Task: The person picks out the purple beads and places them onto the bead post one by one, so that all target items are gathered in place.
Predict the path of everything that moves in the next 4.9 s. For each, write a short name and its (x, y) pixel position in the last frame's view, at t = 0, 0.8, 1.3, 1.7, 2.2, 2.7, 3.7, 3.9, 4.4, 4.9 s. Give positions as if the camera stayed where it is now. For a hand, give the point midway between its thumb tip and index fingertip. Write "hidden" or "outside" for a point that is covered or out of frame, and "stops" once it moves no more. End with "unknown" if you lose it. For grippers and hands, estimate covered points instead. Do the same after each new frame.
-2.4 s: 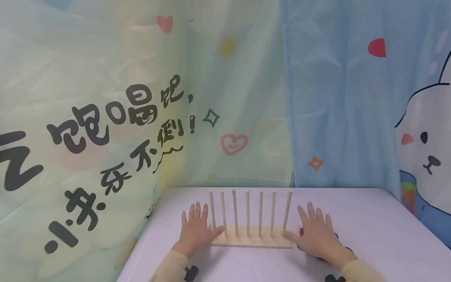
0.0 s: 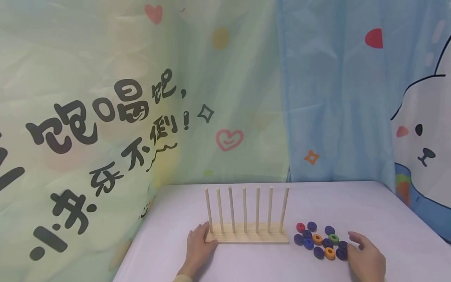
purple bead: (344, 246) (344, 246) (346, 247) (349, 243) (343, 235) (321, 235) (291, 238) (287, 238) (273, 235) (260, 233)
right hand: (352, 237) (346, 244) (347, 244) (350, 241) (344, 231) (322, 232) (293, 235) (289, 233) (275, 231) (264, 229)

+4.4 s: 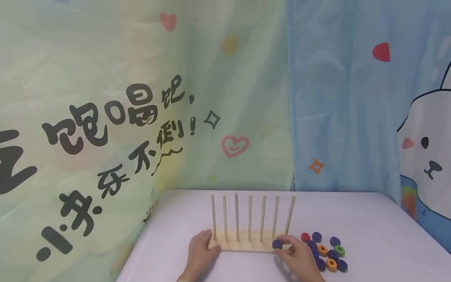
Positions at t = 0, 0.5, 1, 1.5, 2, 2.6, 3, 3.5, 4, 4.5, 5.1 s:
purple bead: (278, 244) (265, 242) (256, 229) (250, 222) (238, 218) (231, 214) (228, 205) (220, 195) (215, 192) (213, 193) (213, 211)
right hand: (279, 241) (269, 237) (259, 226) (253, 219) (242, 216) (235, 211) (232, 203) (225, 195) (220, 191) (217, 191) (219, 197)

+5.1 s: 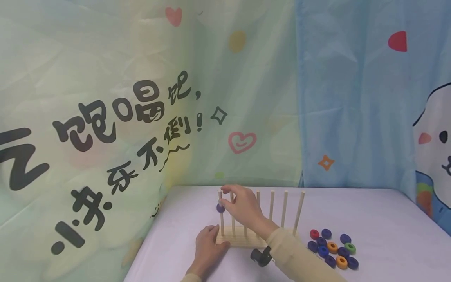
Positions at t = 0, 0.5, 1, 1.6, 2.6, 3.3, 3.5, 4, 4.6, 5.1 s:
purple bead: (221, 208) (222, 233) stops
right hand: (226, 193) (228, 190) (234, 199) (250, 221) (273, 241) (290, 241) (296, 239) (308, 236) (315, 238) (315, 241)

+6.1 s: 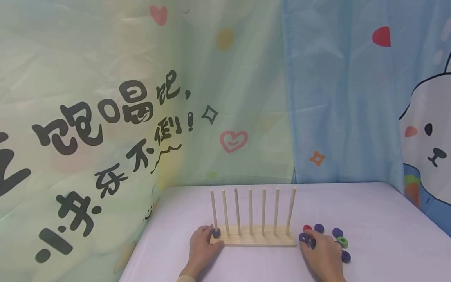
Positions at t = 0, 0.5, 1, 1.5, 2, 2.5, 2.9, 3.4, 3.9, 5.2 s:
purple bead: (304, 238) (302, 231) (292, 233) (279, 240) (269, 247) (263, 246) (256, 238) (246, 229) (238, 232) (228, 212)
right hand: (305, 233) (303, 226) (294, 228) (281, 236) (270, 245) (265, 243) (259, 235) (248, 227) (242, 229) (232, 210)

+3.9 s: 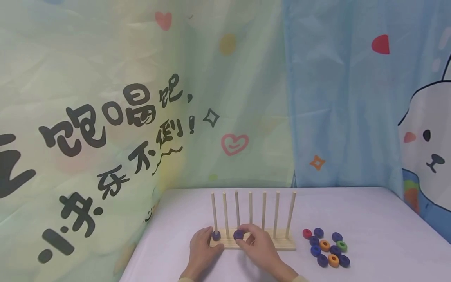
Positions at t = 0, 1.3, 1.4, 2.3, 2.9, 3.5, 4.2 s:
purple bead: (238, 235) (228, 215) (227, 213) (220, 194) (215, 189) (214, 190) (213, 194)
right hand: (242, 232) (232, 213) (232, 211) (224, 193) (220, 188) (218, 190) (217, 192)

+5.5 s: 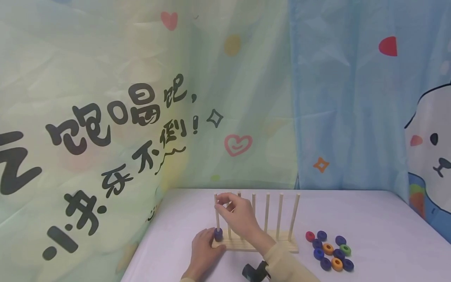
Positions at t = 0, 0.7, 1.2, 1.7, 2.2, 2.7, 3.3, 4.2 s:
right hand: (222, 201) (239, 220) (250, 230) (263, 236) (275, 241) (283, 247) (308, 237) (334, 235)

